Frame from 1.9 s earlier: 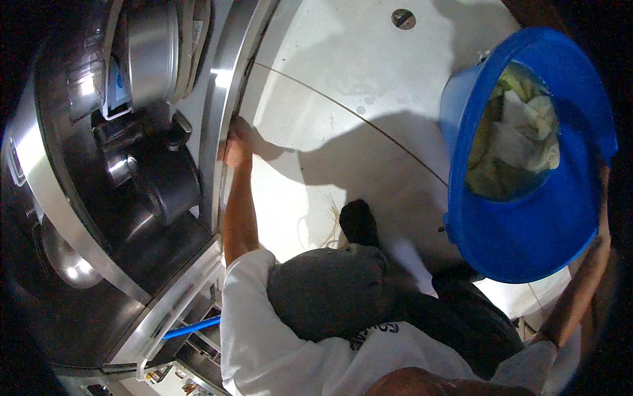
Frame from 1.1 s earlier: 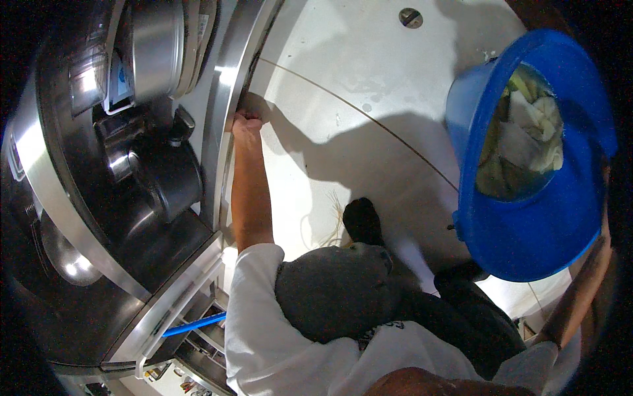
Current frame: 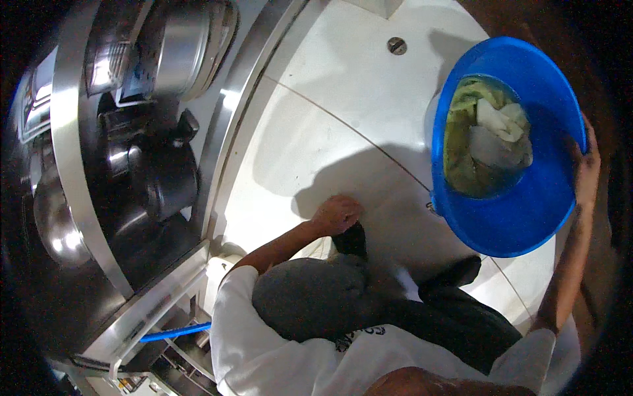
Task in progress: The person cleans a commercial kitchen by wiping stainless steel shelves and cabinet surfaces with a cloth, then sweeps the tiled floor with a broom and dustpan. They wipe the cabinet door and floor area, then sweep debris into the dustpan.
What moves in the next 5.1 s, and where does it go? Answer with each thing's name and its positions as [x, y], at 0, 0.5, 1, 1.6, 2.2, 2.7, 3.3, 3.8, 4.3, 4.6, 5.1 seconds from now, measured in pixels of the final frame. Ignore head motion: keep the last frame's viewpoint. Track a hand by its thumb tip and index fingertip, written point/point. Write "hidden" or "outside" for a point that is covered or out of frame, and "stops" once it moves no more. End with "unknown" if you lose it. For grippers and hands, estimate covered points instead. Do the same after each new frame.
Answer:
blue plastic bucket: [507, 147] [507, 144] [511, 154] [497, 155] [523, 151] stops
straw broom with blue handle: [183, 331] [183, 331] [183, 331] [183, 331] [183, 331] [183, 331] [183, 331] [236, 344] [250, 376] outside [389, 385]
white long-handled dustpan: [222, 269] [222, 269] [222, 269] [222, 269] [222, 269] [222, 269] [204, 296] [202, 296] [219, 288] [226, 294] [225, 289]
left hand: [355, 215]/[359, 209] [344, 210]/[344, 201] [352, 233]/[363, 233] [382, 234]/[382, 226] outside [185, 366]/[176, 368] [109, 358]/[111, 356] [109, 359]/[110, 357] [132, 364]/[131, 360] [139, 368]/[139, 363] [128, 356]/[133, 354]
right hand: [573, 138]/[578, 114] [573, 134]/[579, 113] [577, 145]/[581, 126] [557, 147]/[569, 140] [548, 210]/[535, 221] [507, 278]/[505, 271] [186, 349]/[181, 344] [187, 342]/[184, 337] outside outside unknown

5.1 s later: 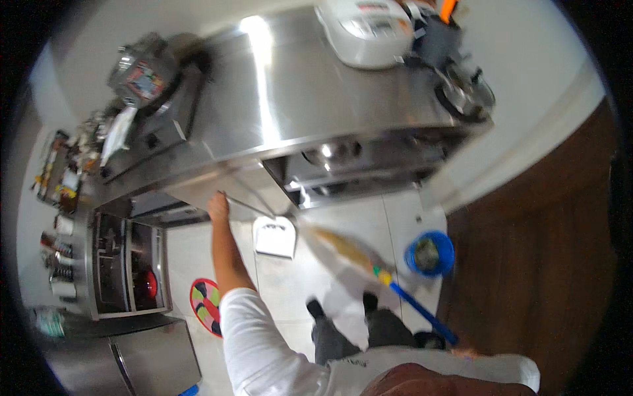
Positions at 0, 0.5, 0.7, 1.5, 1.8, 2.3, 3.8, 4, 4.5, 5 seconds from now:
straw broom with blue handle: [388, 280] [413, 264] [440, 250] [428, 230] [400, 220] [310, 247] [390, 286] [393, 288] [291, 271] [238, 275]
white long-handled dustpan: [274, 236] [279, 243] [283, 250] [273, 263] [263, 273] [259, 277] [261, 318] [262, 321] [262, 329] [261, 331]
left hand: [224, 195]/[221, 198] [215, 196]/[215, 195] [206, 212]/[206, 210] [185, 300]/[191, 305] [192, 320]/[196, 326] [195, 316]/[197, 326] [224, 376]/[220, 375] [229, 383]/[227, 382] [251, 386]/[248, 387] [253, 380]/[249, 383]
right hand: [443, 347]/[444, 342] [402, 349]/[406, 343] [407, 318]/[410, 318] [408, 258]/[402, 265] [380, 225]/[377, 231] [329, 264]/[332, 274] [410, 335]/[412, 340] [376, 307]/[378, 311] [315, 313]/[319, 312] [289, 292]/[280, 285]

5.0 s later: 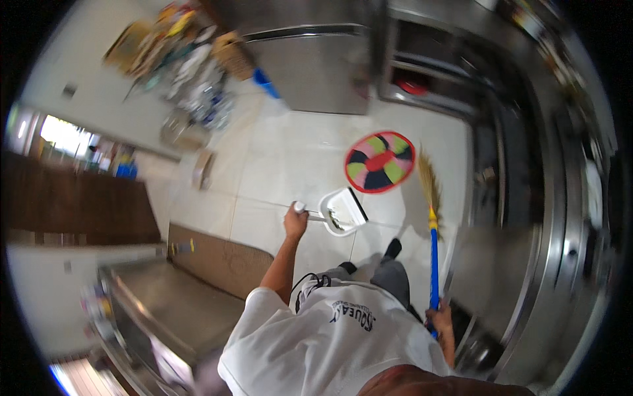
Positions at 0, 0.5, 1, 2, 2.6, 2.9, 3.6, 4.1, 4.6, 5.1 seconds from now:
straw broom with blue handle: [433, 228] [372, 176] [325, 136] [404, 94] [373, 29] [375, 68] [454, 155] [429, 108] [430, 149] [443, 183]
left hand: [305, 213]/[299, 205] [307, 217]/[302, 213] [300, 217]/[298, 214] [292, 231]/[288, 225] [294, 242]/[290, 239] [293, 242]/[290, 240] [293, 233]/[288, 228] [315, 249]/[298, 251] [361, 208]/[353, 207] [364, 200]/[361, 203]
right hand: [428, 312]/[433, 298] [443, 239]/[434, 219] [361, 149]/[360, 154] [457, 119]/[454, 125] [385, 67]/[387, 64] [381, 97]/[383, 97] [478, 186]/[480, 184] [469, 185]/[465, 186] [451, 197]/[451, 201] [474, 234]/[472, 236]

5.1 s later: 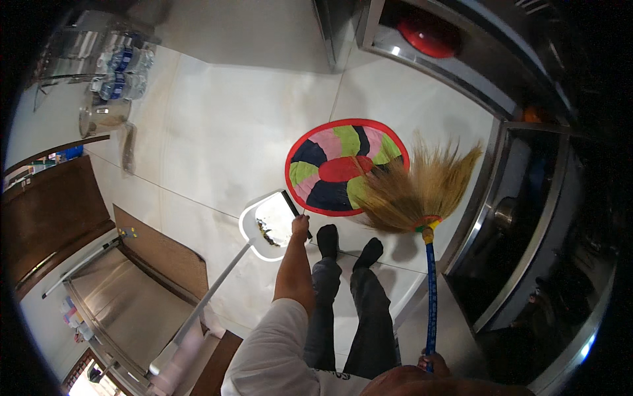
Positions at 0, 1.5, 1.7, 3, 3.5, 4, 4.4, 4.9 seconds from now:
straw broom with blue handle: [428, 238] [433, 287] [465, 276] [478, 280] [496, 250] [459, 259] [469, 260] [142, 252]
multicolored oval mat with red trim: [346, 167] [387, 171] [382, 167] [307, 182] [282, 174] [304, 192] [188, 224] [100, 308]
left hand: [304, 217]/[302, 217] [421, 236]/[434, 226] [382, 231]/[398, 221] [283, 216]/[273, 216] [282, 200]/[285, 189] [237, 241]/[241, 234] [94, 274]/[101, 264] [58, 346]/[59, 336]
right hand: [429, 354]/[426, 352] outside outside outside outside [445, 395]/[450, 392] outside [218, 309]/[225, 313]

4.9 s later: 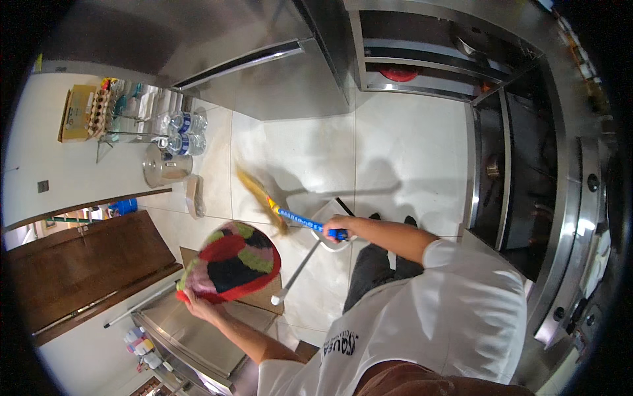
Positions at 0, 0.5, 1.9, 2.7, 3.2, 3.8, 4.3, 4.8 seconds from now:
straw broom with blue handle: [277, 210] [354, 155] [455, 160] [447, 268] [416, 231] [428, 253] [450, 236] [439, 278]
multicolored oval mat with red trim: [230, 261] [249, 270] [286, 206] stops
left hand: [185, 287]/[187, 282] [189, 287]/[195, 280] [254, 292]/[249, 282] [277, 297]/[272, 291] [271, 291]/[268, 286] [273, 275]/[274, 272] [267, 272]/[269, 269] [267, 269]/[258, 259]
right hand: [323, 236]/[327, 238] [390, 184]/[390, 186] [469, 195]/[462, 189] [435, 314]/[429, 311] [415, 264]/[414, 263] [401, 344]/[412, 329] [421, 288]/[431, 278] [405, 312]/[411, 307]

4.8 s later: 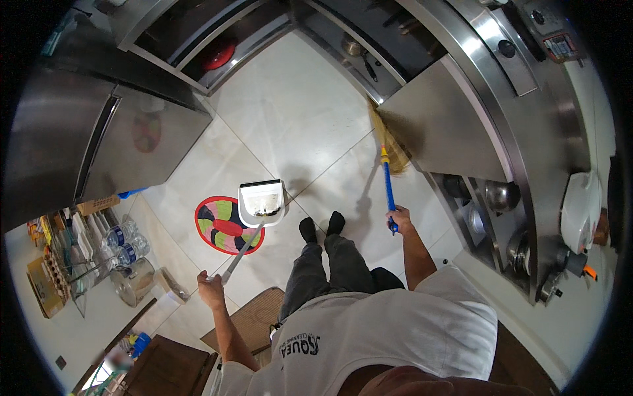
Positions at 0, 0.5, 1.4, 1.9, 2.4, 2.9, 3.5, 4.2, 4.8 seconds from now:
straw broom with blue handle: [385, 159] [334, 179] [408, 251] [334, 188] [325, 188] [363, 200] [307, 235] [339, 240] [329, 171]
white long-handled dustpan: [262, 203] [262, 206] [276, 203] [280, 203] [274, 205] [276, 206] [276, 213] [270, 209] [259, 210]
left hand: [217, 276]/[205, 274] [216, 257]/[213, 256] [229, 239]/[224, 234] [232, 225]/[226, 222] [234, 228]/[227, 224] [244, 216]/[237, 211] [246, 211]/[238, 206] [237, 223]/[230, 217] [203, 234]/[199, 232]
right hand: [387, 215]/[389, 207] [357, 237]/[358, 225] [399, 270]/[401, 271] [326, 220]/[328, 222] [349, 233]/[357, 226] [393, 273]/[396, 257] [353, 295]/[353, 283] [362, 296]/[366, 280] [373, 254]/[372, 234]

